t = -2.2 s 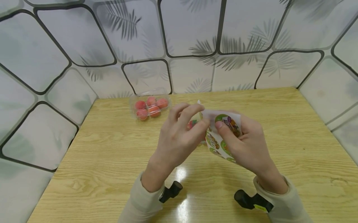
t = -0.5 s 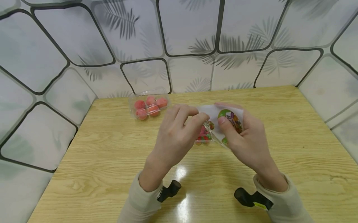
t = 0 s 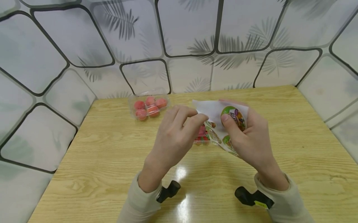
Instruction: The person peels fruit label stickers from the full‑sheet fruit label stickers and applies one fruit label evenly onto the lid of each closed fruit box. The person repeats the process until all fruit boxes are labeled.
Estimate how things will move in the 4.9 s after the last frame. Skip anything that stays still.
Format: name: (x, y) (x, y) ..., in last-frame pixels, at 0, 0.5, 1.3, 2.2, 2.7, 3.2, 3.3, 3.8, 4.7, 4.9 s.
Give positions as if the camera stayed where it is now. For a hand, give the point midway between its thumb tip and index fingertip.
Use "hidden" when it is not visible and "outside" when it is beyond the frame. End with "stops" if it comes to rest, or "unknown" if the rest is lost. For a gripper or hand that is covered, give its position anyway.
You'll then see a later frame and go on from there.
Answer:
white sheet of oval fruit labels: (223, 130) (226, 128) (234, 126) (239, 124) (239, 123) (242, 119) (244, 118) (253, 116) (263, 123) (263, 127)
oval fruit label sticker: (209, 123) (206, 116) (210, 115) (210, 115) (207, 113) (201, 108) (201, 108) (201, 107) (201, 109) (203, 110)
left hand: (202, 117) (204, 119) (203, 119) (201, 118) (196, 114) (190, 111) (189, 110) (189, 110) (190, 112) (191, 113)
right hand: (221, 109) (226, 105) (237, 100) (244, 96) (245, 96) (247, 94) (249, 93) (258, 92) (265, 106) (265, 109)

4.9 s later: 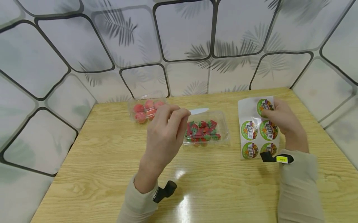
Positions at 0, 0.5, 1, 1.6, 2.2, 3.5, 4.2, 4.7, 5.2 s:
left hand: (187, 114) (188, 113) (188, 113) (189, 112) (191, 115) (191, 115) (193, 114) (197, 115) (194, 111)
right hand: (260, 110) (257, 110) (256, 112) (259, 107) (256, 109) (211, 115) (210, 115) (211, 115) (211, 109)

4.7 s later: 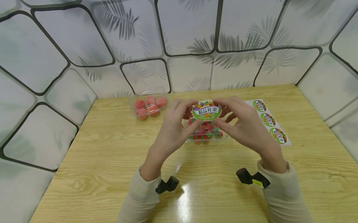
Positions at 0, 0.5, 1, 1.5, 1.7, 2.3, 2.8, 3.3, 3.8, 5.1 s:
oval fruit label sticker: (206, 111) (207, 111) (205, 111) (206, 111) (206, 111) (205, 113) (205, 117) (206, 120) stops
right hand: (214, 113) (214, 107) (212, 106) (213, 106) (212, 107) (214, 113) (213, 117) (214, 121) stops

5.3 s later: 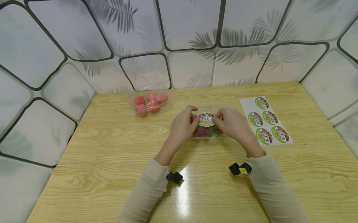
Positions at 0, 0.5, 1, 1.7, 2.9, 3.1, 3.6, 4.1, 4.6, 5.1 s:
left hand: (198, 114) (199, 116) (200, 119) (204, 118) (201, 120) (201, 120) (201, 119) (200, 120) (203, 119) (204, 125)
right hand: (214, 120) (214, 120) (214, 120) (213, 120) (212, 118) (207, 118) (202, 127) (211, 125) stops

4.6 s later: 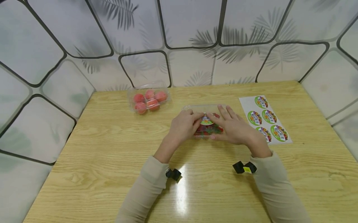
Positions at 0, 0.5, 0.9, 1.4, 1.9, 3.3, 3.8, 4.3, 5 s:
left hand: (203, 118) (204, 124) (202, 118) (194, 111) (192, 111) (192, 121) (191, 120) (189, 120) (190, 117)
right hand: (209, 124) (211, 124) (211, 111) (215, 107) (216, 108) (220, 123) (222, 120) (222, 119) (221, 117)

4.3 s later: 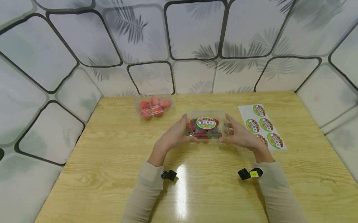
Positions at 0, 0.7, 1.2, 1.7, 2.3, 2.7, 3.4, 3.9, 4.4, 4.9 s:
oval fruit label sticker: (206, 123) (205, 120) (205, 119) (205, 116) (205, 113) (205, 110) (204, 108) (204, 106) (204, 104) (204, 102)
clear plastic box of strawberries: (206, 128) (205, 125) (205, 123) (205, 121) (204, 117) (205, 115) (204, 113) (204, 111) (204, 109) (204, 106)
left hand: (192, 126) (192, 122) (190, 121) (191, 118) (191, 115) (191, 112) unknown
right hand: (222, 125) (221, 123) (221, 121) (220, 119) (221, 115) (220, 113) (220, 110) (220, 110) (219, 109) (219, 107)

